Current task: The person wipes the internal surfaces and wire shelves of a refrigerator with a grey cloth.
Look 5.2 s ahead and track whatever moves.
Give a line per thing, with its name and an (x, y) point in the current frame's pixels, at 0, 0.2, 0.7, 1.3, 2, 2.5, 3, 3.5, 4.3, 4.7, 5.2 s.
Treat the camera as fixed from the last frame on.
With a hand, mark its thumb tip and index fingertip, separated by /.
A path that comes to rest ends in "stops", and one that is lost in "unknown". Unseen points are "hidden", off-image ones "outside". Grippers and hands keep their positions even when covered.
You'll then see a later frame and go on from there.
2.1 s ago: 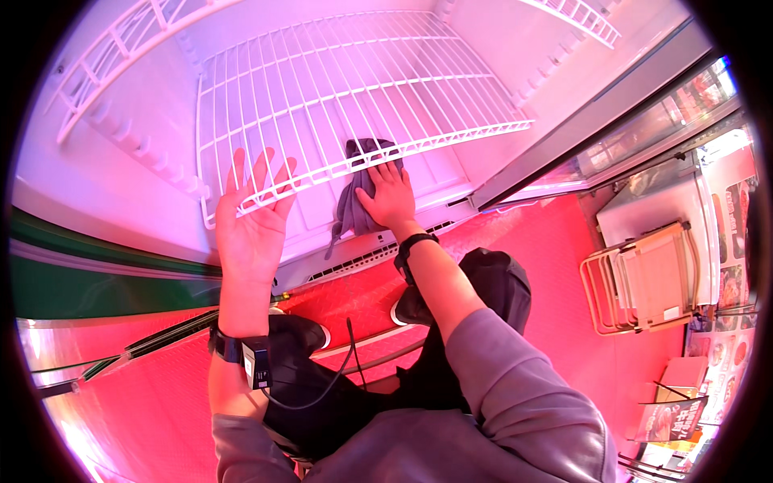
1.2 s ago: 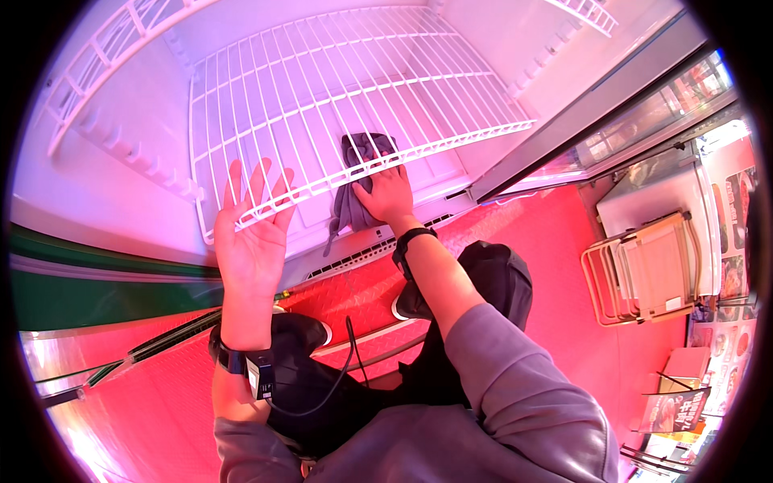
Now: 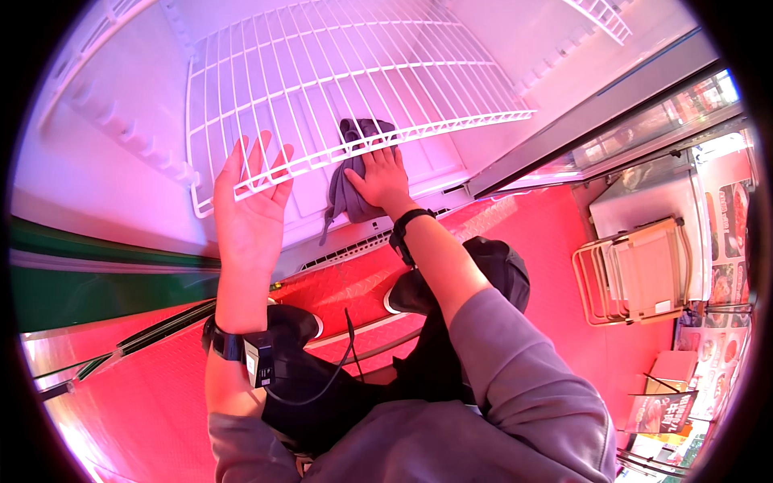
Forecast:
grey cloth: (358, 171) (359, 170) (358, 164) (353, 143) (359, 148) (366, 162) (366, 169) (363, 161) (364, 145) (365, 129) (370, 122)
left hand: (227, 157)/(249, 137) (233, 158)/(260, 142) (286, 160)/(309, 153) (347, 189)/(356, 188) (355, 209)/(348, 206) (352, 213)/(345, 210) (363, 236)/(357, 229) (366, 292)/(358, 276) (368, 301)/(365, 283) (366, 303)/(360, 285) (367, 310)/(368, 287)
right hand: (349, 171)/(366, 140) (349, 169)/(366, 138) (345, 161)/(361, 131) (340, 142)/(356, 113) (351, 151)/(363, 124) (356, 173)/(372, 143) (354, 173)/(372, 142) (352, 164)/(370, 135) (353, 142)/(371, 114) (352, 125)/(370, 99) (359, 104)/(375, 81)

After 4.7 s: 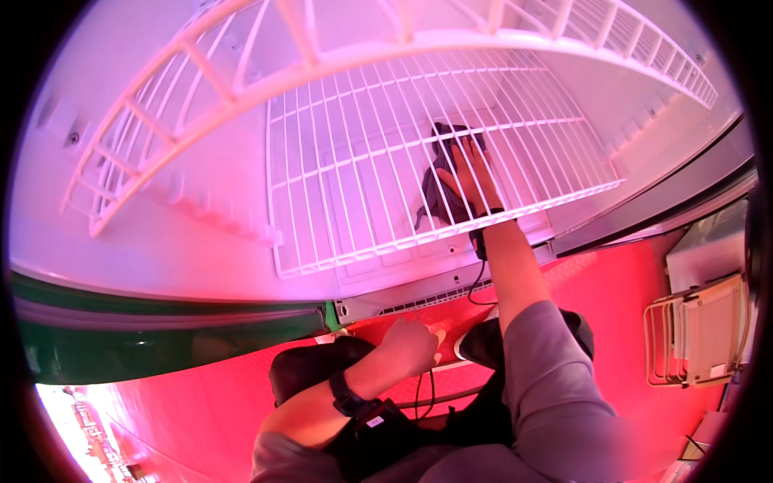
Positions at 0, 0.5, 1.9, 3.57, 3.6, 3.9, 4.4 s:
grey cloth: (452, 176) (456, 168) (478, 213) (465, 165) (465, 166) (462, 162) (473, 182)
left hand: (435, 356)/(432, 337) (435, 363)/(440, 340) (433, 343)/(428, 329) (443, 381)/(448, 360) (443, 380)/(448, 359) (441, 373)/(441, 356) (434, 358)/(428, 343)
right hand: (438, 171)/(456, 144) (446, 149)/(461, 124) (472, 215)/(487, 184) (459, 163)/(466, 141) (458, 163)/(466, 141) (460, 164)/(468, 141) (468, 182)/(477, 159)

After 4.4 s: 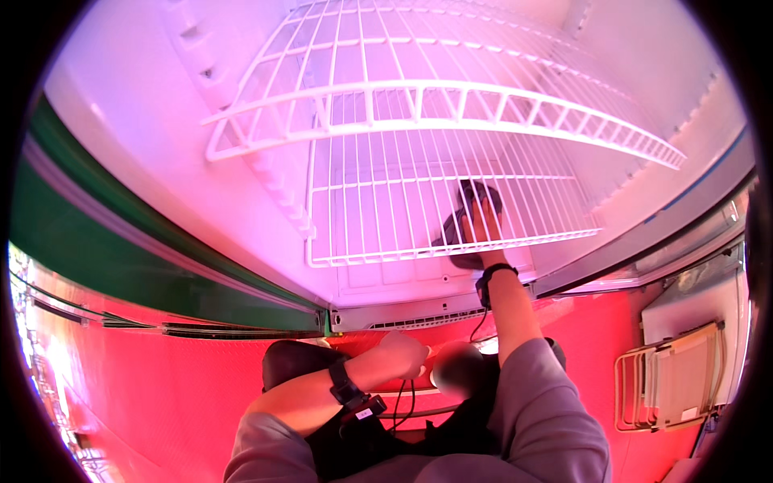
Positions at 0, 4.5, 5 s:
grey cloth: (471, 223) (496, 237) (523, 253)
left hand: (418, 370)/(414, 357) (423, 356)/(415, 345) (414, 344)/(411, 328)
right hand: (467, 223)/(478, 205) (496, 231)/(507, 216) (540, 232)/(533, 234)

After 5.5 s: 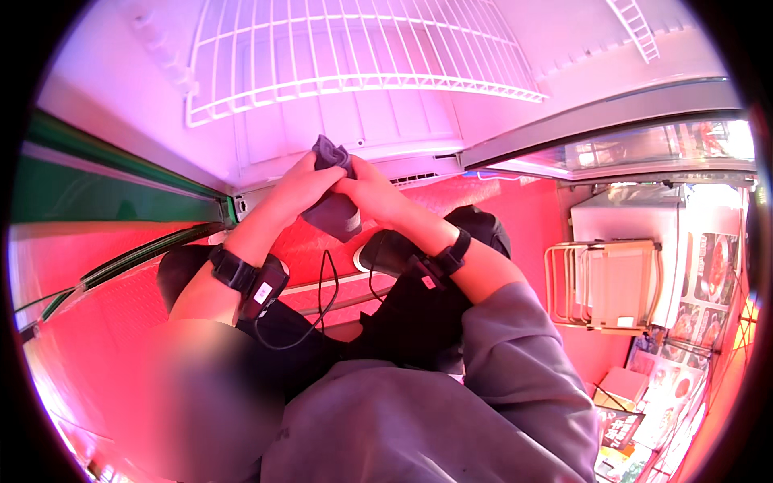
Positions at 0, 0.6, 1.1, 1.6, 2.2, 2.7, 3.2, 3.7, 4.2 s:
grey cloth: (332, 193) (349, 182) (348, 172) (359, 179) (358, 195) (360, 205) (371, 200) (359, 210) (375, 210)
left hand: (339, 169)/(340, 163) (342, 181)/(356, 160) (353, 176)/(360, 157) (363, 191)/(367, 170) (351, 197)/(362, 175) (360, 203)/(358, 199) (368, 212)/(366, 207) (361, 199)/(363, 200) (377, 189)/(380, 190)
right hand: (332, 178)/(326, 169) (361, 153)/(376, 124) (363, 142)/(368, 133) (366, 140)/(369, 130) (372, 169)/(365, 149) (395, 170)/(395, 151) (391, 134)/(400, 127) (369, 165)/(370, 158) (374, 163)/(372, 156)

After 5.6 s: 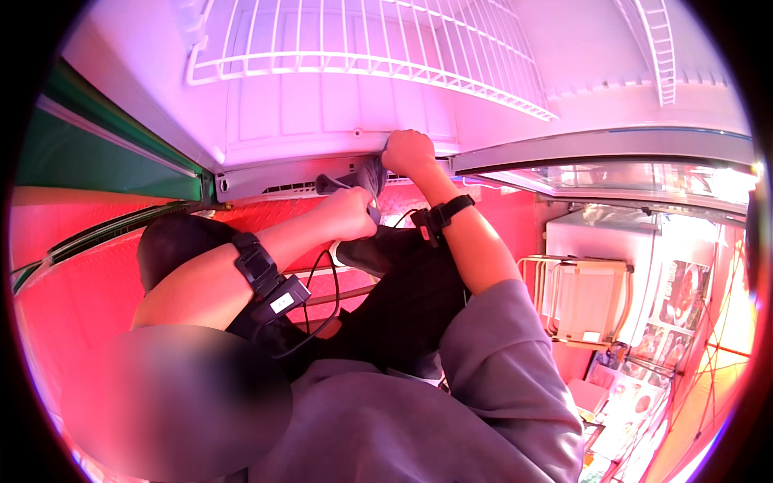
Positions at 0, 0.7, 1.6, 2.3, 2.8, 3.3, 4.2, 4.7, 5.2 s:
grey cloth: (366, 181) (401, 179) (381, 198) (344, 195) (299, 197) (303, 155) (295, 187) (258, 188) (273, 188)
left hand: (370, 232)/(365, 210) (374, 209)/(381, 188) (365, 262)/(354, 263) (343, 290)/(330, 284) (329, 285)/(316, 284) (311, 199)/(311, 148) (298, 178)/(303, 135) (249, 186)/(229, 142) (282, 176)/(260, 144)
right hand: (394, 154)/(397, 150) (438, 148)/(445, 143) (417, 151)/(421, 149) (364, 151)/(367, 151) (301, 157)/(299, 146) (331, 142)/(317, 130) (368, 176)/(360, 160) (368, 184)/(362, 165) (356, 189)/(350, 170)

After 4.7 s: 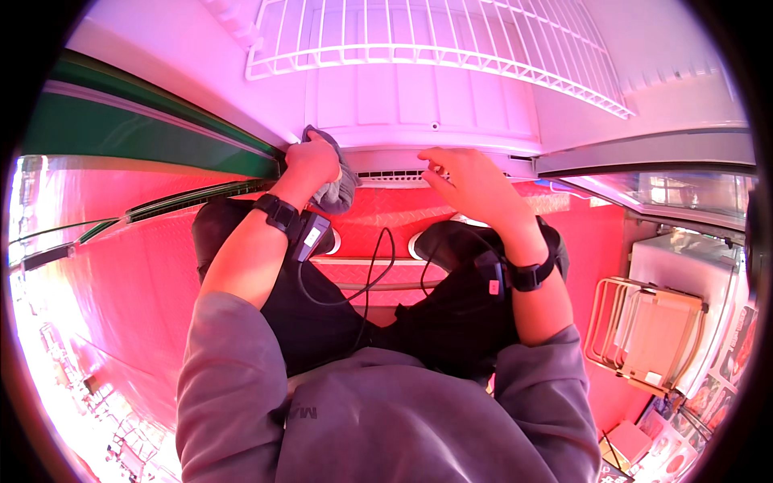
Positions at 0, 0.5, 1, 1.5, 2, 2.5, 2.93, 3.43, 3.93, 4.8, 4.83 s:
grey cloth: (335, 173) (348, 173) (336, 177) (336, 176) (330, 165) (329, 124) (316, 89) (321, 68) (322, 56) (322, 100) (323, 102)
left hand: (326, 170)/(308, 129) (356, 163)/(337, 132) (338, 166)/(311, 128) (341, 151)/(308, 119) (337, 126)/(301, 110) (338, 78)/(326, 70) (325, 57)/(314, 51) (324, 54)/(313, 50) (322, 53)/(310, 51) (326, 66)/(314, 66) (327, 69)/(315, 69)
right hand: (431, 174)/(427, 156) (419, 178)/(415, 160) (424, 177)/(421, 158) (425, 180)/(424, 162) (416, 191)/(411, 171) (408, 208)/(406, 195) (401, 230)/(391, 211) (403, 242)/(404, 230) (400, 251)/(398, 224) (402, 213)/(403, 204) (402, 213)/(403, 204)

